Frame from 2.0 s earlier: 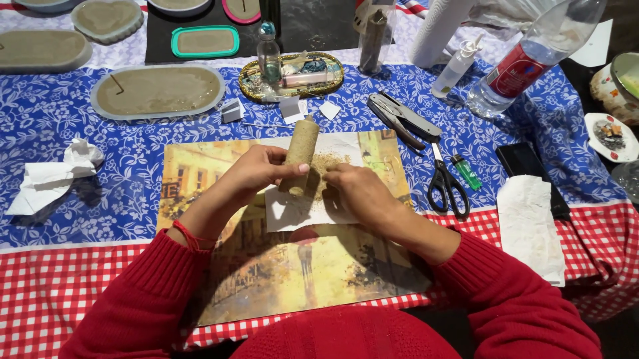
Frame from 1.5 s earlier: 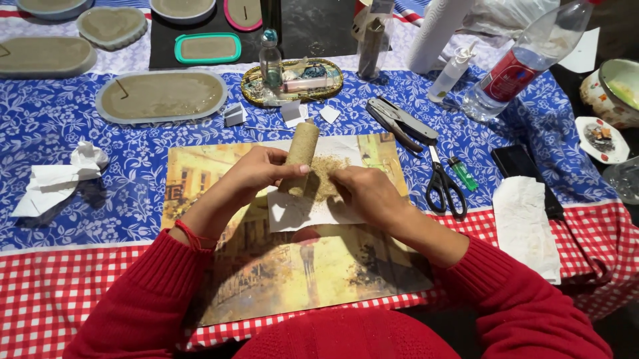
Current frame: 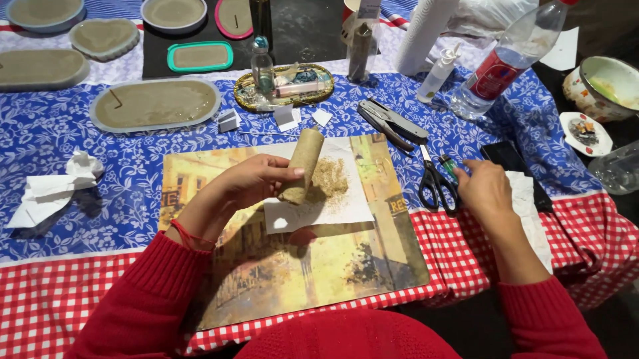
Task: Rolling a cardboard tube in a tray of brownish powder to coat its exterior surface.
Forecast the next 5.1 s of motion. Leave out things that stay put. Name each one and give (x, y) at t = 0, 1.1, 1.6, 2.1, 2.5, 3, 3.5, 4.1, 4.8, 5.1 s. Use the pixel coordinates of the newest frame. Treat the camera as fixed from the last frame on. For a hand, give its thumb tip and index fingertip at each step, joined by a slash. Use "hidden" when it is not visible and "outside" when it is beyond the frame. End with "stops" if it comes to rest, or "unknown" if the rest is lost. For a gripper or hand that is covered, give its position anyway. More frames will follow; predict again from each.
tan cylindrical tube: (303, 166) (305, 147) (299, 152) (304, 156) (306, 157) (306, 161) (307, 160) (305, 161) (306, 160) (307, 155)
green lighter: (451, 169) (357, 156) (347, 165) (346, 169) (346, 169) (347, 168) (348, 168) (348, 168) (341, 175) (339, 178)
left hand: (299, 172)/(305, 179) (308, 168)/(295, 147) (302, 171)/(296, 154) (305, 172)/(302, 157) stops
right hand: (457, 169)/(466, 162) (350, 144)/(336, 136) (343, 154)/(334, 148) (340, 158)/(337, 157) (340, 158)/(338, 155) (342, 157)/(338, 155) (341, 156)/(338, 156) (343, 155)/(339, 155) (336, 163)/(337, 165) (334, 165)/(334, 168)

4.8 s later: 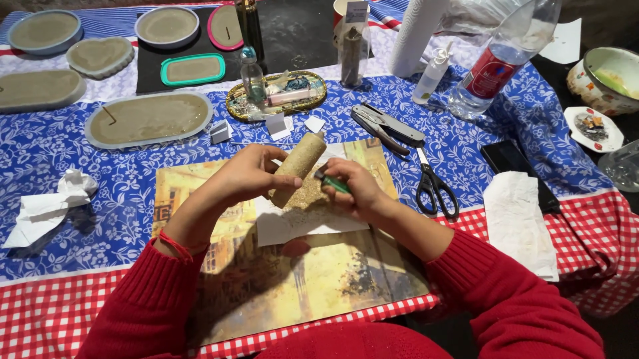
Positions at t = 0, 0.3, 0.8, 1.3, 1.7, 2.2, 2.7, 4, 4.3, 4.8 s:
tan cylindrical tube: (298, 169) (299, 164) (299, 163) (303, 166) (301, 166) (302, 168) (301, 166) (297, 173) (301, 184) (305, 191)
green lighter: (333, 183) (332, 186) (321, 201) (344, 169) (327, 192) (341, 174) (322, 202) (374, 143) (370, 145) (369, 147)
left hand: (299, 183)/(296, 166) (299, 180)/(297, 164) (301, 177)/(297, 159) (305, 184)/(303, 167) (303, 182)/(300, 164) (303, 184)/(301, 168) (302, 182)/(300, 166) (292, 192)/(283, 174) (290, 198)/(287, 185) (330, 223)/(299, 182)
right hand: (330, 171)/(330, 172) (328, 172)/(328, 176) (315, 187)/(312, 194) (340, 156)/(337, 155) (323, 179)/(320, 182) (339, 161)/(335, 160) (318, 189)/(316, 196) (378, 131)/(368, 126) (373, 133)/(364, 126) (372, 135)/(362, 128)

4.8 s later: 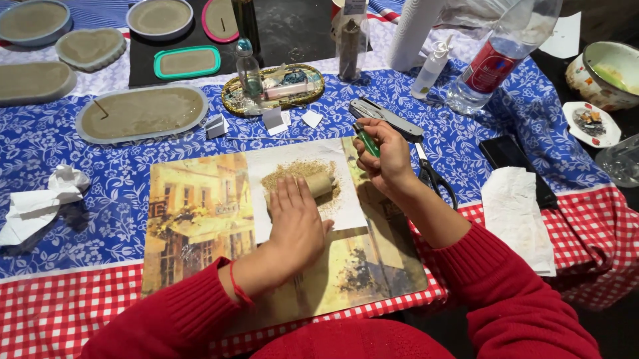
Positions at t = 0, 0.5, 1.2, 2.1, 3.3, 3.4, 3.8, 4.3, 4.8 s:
tan cylindrical tube: (303, 186) (304, 184) (298, 176) (294, 164) (295, 164) (296, 165) (299, 170) (316, 191) (316, 189)
green lighter: (367, 142) (366, 143) (362, 147) (346, 161) (355, 151) (356, 152) (355, 151) (361, 147) (360, 148)
left hand: (328, 219)/(296, 178) (322, 214)/(298, 175) (301, 184)/(291, 175) (287, 149)/(305, 155) (281, 175)/(286, 158) (283, 175)/(289, 157) (287, 183)/(292, 170) (307, 201)/(314, 187) (305, 202)/(316, 182)
right hand: (371, 129)/(360, 123) (368, 130)/(358, 122) (363, 133)/(353, 126) (345, 150)/(335, 143) (355, 140)/(343, 135) (355, 139)/(343, 134) (355, 139)/(343, 134) (360, 135)/(349, 129) (360, 135)/(348, 129)

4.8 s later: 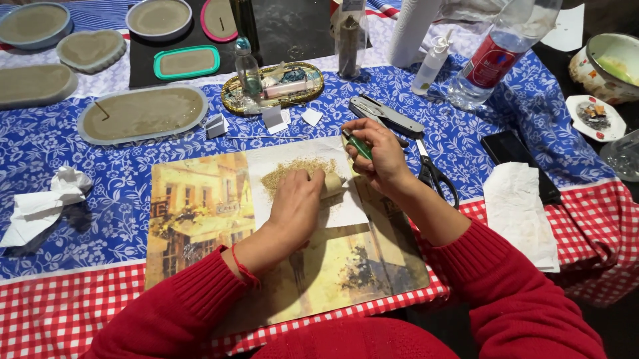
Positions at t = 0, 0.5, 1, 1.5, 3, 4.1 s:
tan cylindrical tube: (316, 187) (314, 187) (302, 183) (299, 179) (297, 151) (303, 154)
green lighter: (358, 146) (358, 145) (360, 145) (357, 147) (333, 177) (331, 183)
left hand: (304, 201)/(315, 181) (305, 199)/(315, 180) (301, 185)/(302, 172) (297, 170)/(310, 177) (291, 156)/(298, 140) (299, 165)/(303, 139)
right hand: (358, 132)/(346, 127) (358, 132)/(346, 127) (359, 134)/(346, 127) (357, 135)/(345, 129) (331, 166)/(324, 166) (326, 172)/(324, 175)

